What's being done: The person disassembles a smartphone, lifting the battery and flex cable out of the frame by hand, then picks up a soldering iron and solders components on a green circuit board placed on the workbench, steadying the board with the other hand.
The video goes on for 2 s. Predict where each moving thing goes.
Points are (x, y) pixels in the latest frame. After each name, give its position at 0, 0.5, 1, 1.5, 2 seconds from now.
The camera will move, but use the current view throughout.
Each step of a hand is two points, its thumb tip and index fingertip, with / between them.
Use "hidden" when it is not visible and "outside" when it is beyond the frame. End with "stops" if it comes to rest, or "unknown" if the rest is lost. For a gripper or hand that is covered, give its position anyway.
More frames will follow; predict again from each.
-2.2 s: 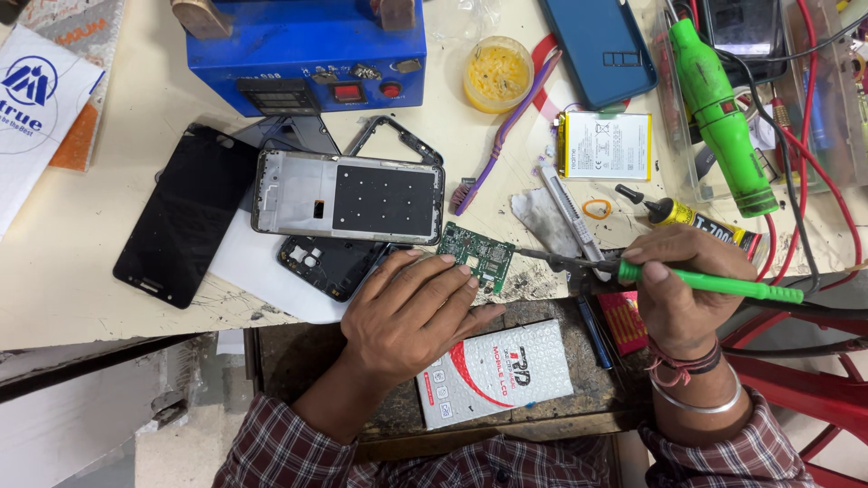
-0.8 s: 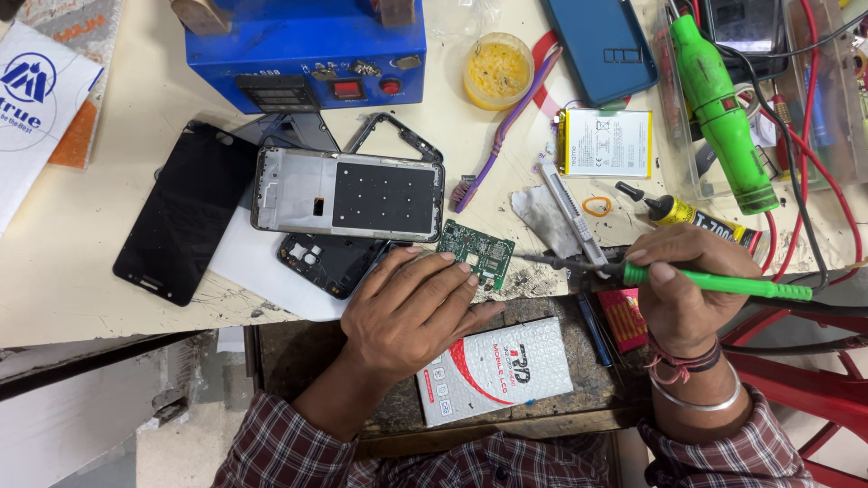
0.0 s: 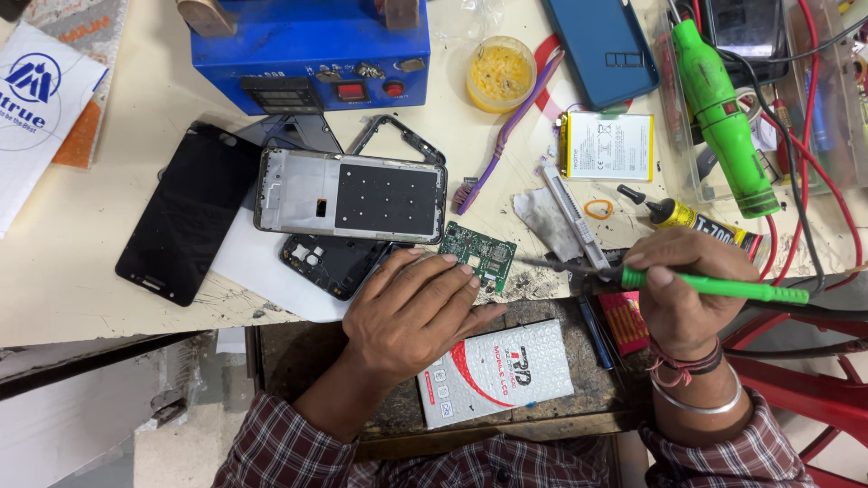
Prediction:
green-handled soldering iron: (666, 281) (664, 281) (661, 283) (655, 281) (648, 285)
right hand: (658, 270)/(644, 264) (657, 272)/(644, 266) (656, 270)/(642, 262) (646, 267)/(634, 262) (639, 267)/(629, 262)

